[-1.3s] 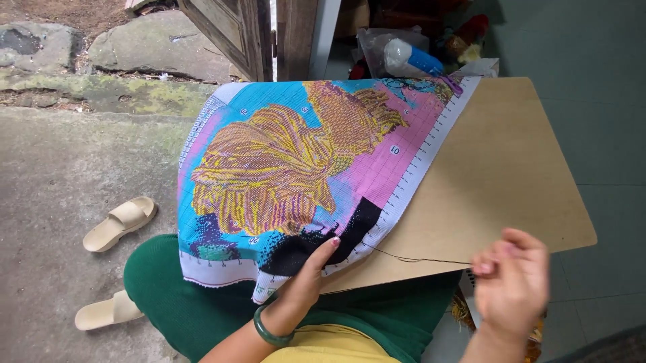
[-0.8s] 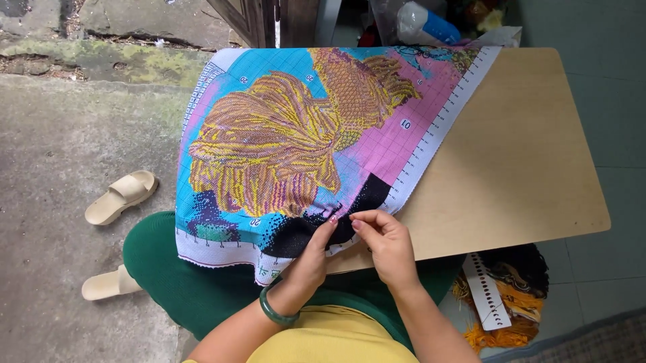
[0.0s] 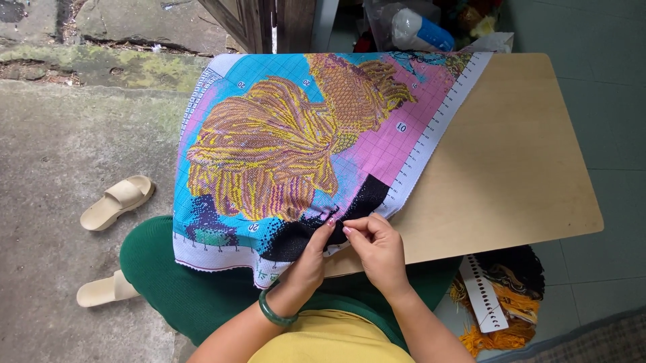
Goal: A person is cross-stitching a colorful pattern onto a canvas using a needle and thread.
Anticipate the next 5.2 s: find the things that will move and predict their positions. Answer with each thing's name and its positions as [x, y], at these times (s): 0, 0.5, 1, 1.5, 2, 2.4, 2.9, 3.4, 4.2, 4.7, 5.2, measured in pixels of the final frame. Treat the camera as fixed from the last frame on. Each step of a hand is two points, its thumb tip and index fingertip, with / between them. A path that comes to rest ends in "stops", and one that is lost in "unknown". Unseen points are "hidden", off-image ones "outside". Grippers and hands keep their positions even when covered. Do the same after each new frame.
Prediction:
needle with black thread: [341, 224] [342, 223] [342, 225] [344, 225] [342, 224] [343, 225] [341, 226] [338, 216] [566, 278] [404, 238] [394, 239]
left hand: [332, 217]/[335, 211] [332, 220]/[340, 217] [336, 222]/[344, 219] [334, 223]/[340, 225] [335, 222]/[345, 225] [335, 220]/[343, 222] [336, 218]/[336, 216] [339, 235]/[338, 214] [328, 252]/[332, 231] [327, 259]/[341, 236] [326, 266]/[346, 245]
right hand: [346, 229]/[343, 222] [349, 230]/[344, 222] [349, 231]/[343, 225] [353, 232]/[348, 225] [349, 229]/[345, 225] [348, 228]/[346, 227] [345, 226]/[344, 230] [346, 224]/[342, 212] [636, 274]/[627, 285] [417, 220]/[413, 206] [399, 221]/[400, 214]

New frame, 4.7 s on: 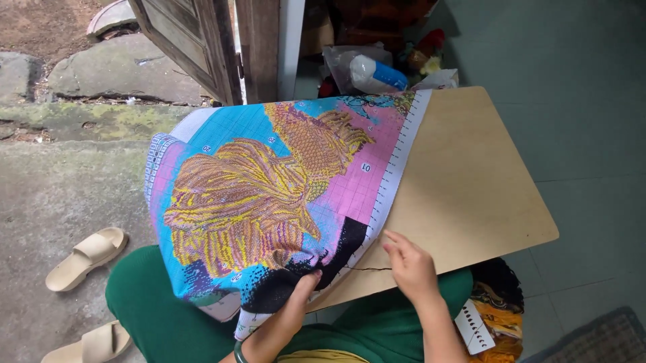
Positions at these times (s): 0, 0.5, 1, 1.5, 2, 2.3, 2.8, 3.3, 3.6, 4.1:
colorful goldfish cross-stitch canvas: [283, 194] [287, 197] [289, 203] [295, 203] [296, 205] [296, 204] [294, 204] [296, 206] [299, 205] [301, 202]
left hand: [309, 296]/[321, 271] [309, 303]/[326, 279] [323, 283]/[304, 262] [328, 287]/[311, 263] [330, 284]/[320, 260] [328, 285]/[305, 262] [327, 286]/[314, 261] [328, 290]/[326, 268] stops
right hand: [391, 248]/[386, 234] [376, 250]/[377, 243] [381, 251]/[380, 246] [384, 251]/[384, 247] [380, 251]/[386, 249] stops

